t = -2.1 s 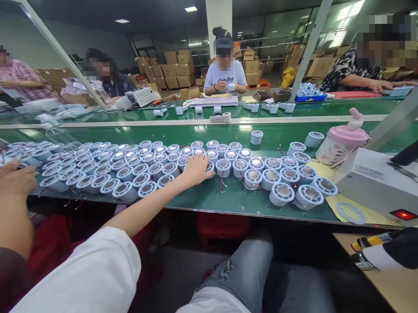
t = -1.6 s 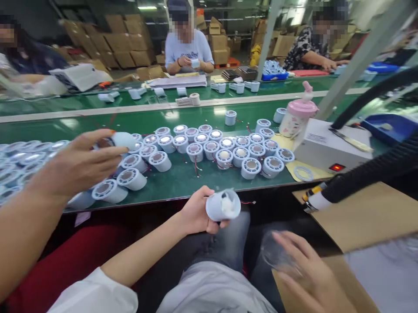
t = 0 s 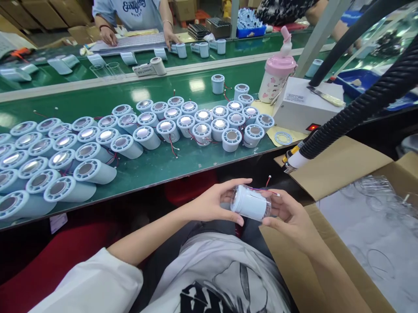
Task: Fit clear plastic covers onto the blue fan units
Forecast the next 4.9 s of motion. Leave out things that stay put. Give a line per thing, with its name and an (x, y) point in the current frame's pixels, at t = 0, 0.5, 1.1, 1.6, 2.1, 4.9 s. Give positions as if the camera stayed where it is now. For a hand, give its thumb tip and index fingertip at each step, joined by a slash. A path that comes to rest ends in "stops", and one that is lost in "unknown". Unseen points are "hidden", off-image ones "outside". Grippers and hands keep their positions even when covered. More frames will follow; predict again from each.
light blue fan unit: (249, 203) (276, 174) (259, 210) (260, 215) (259, 218) (240, 203)
clear plastic cover: (257, 206) (282, 178) (268, 213) (267, 218) (268, 222) hidden
left hand: (245, 227)/(253, 182) (276, 182)/(278, 165) (253, 234)/(268, 193) (250, 240)/(270, 198) (246, 244)/(269, 201) (246, 192)/(247, 195)
right hand: (261, 218)/(263, 196) (283, 185)/(287, 175) (270, 227)/(272, 201) (282, 214)/(272, 205) (278, 200)/(268, 213) outside

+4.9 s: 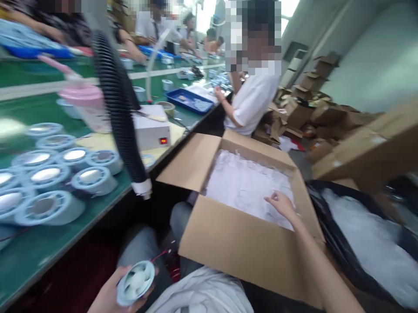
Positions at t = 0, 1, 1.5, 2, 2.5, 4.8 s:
light blue fan unit: (136, 283) (125, 294) (128, 296) (132, 303) (134, 305) hidden
clear plastic cover: hidden (141, 281) (139, 285) (142, 293) (145, 294) hidden
left hand: (138, 260)/(142, 261) outside/(135, 262) outside/(130, 263) outside/(124, 277) outside/(126, 279) unknown
right hand: (264, 192)/(267, 198) (140, 262)/(153, 275) (147, 301)/(136, 286) (147, 295)/(144, 271) (143, 270)/(150, 268) unknown

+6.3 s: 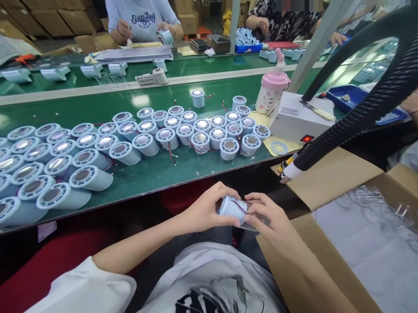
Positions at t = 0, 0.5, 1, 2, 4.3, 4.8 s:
light blue fan unit: (233, 210) (240, 210) (243, 218) (245, 224) (186, 92) (186, 92)
light blue fan unit: hidden hidden hidden (157, 155) (157, 155) (159, 165)
clear plastic cover: (248, 217) (248, 214) (250, 222) (253, 227) (186, 95) (186, 95)
left hand: (241, 224)/(242, 201) (242, 229)/(245, 196) (239, 246)/(250, 200) (237, 253)/(255, 208) (188, 90)/(182, 95) (162, 169)/(159, 155)
right hand: (246, 215)/(247, 225) (251, 230)/(247, 209) (255, 237)/(254, 213) (265, 209)/(252, 220) unknown

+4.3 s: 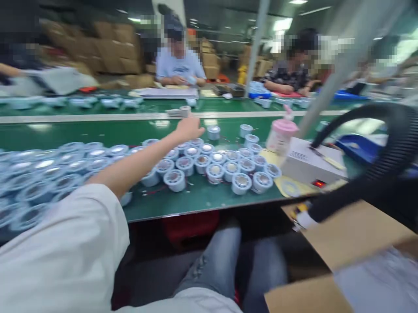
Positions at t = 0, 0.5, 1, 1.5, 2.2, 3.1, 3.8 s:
light blue fan unit: (174, 180) (175, 190) (197, 217) (242, 258) (258, 267) (263, 281) (263, 282)
clear plastic cover: hidden hidden hidden (261, 268) (264, 270) (270, 285) (270, 285)
left hand: (214, 130)/(207, 133) (179, 195)/(178, 181) (199, 210)/(199, 208) (254, 274)/(254, 253) (255, 293)/(265, 249) outside/(274, 259) outside/(274, 262)

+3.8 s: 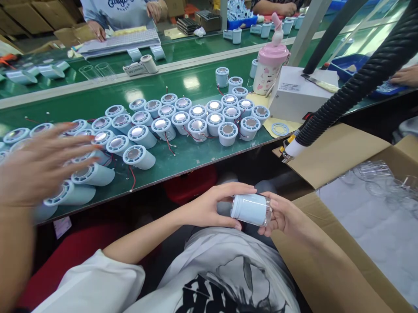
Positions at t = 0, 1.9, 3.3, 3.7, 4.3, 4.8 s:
light blue fan unit: (250, 210) hidden (198, 74) stops
light blue fan unit: (138, 157) hidden (168, 178) (226, 203) (240, 201) (241, 202)
clear plastic cover: (257, 211) hidden (198, 76) stops
clear plastic cover: hidden hidden (259, 213) (249, 195) (251, 204) (251, 203)
right hand: (266, 198)/(255, 203) outside (257, 218)/(243, 200) (251, 203)/(242, 201) (259, 189)/(261, 206) (257, 217)/(255, 199)

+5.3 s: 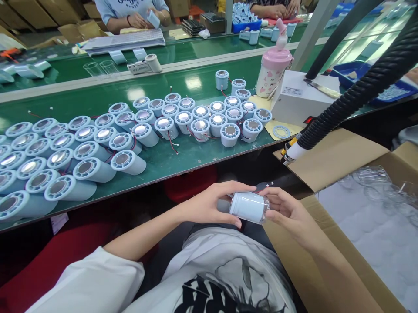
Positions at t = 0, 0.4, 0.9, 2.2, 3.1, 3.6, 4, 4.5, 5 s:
light blue fan unit: (248, 207) (248, 207) (249, 211) (249, 211) (208, 125) (186, 78) stops
light blue fan unit: (128, 163) (128, 163) (128, 163) (128, 163) hidden hidden (166, 181) (230, 191) (245, 199)
clear plastic cover: (255, 209) (255, 209) (257, 212) (253, 212) (210, 127) (187, 82) stops
right hand: (262, 210)/(258, 197) (264, 199)/(257, 198) (263, 190)/(255, 208) (255, 220)/(249, 197) unknown

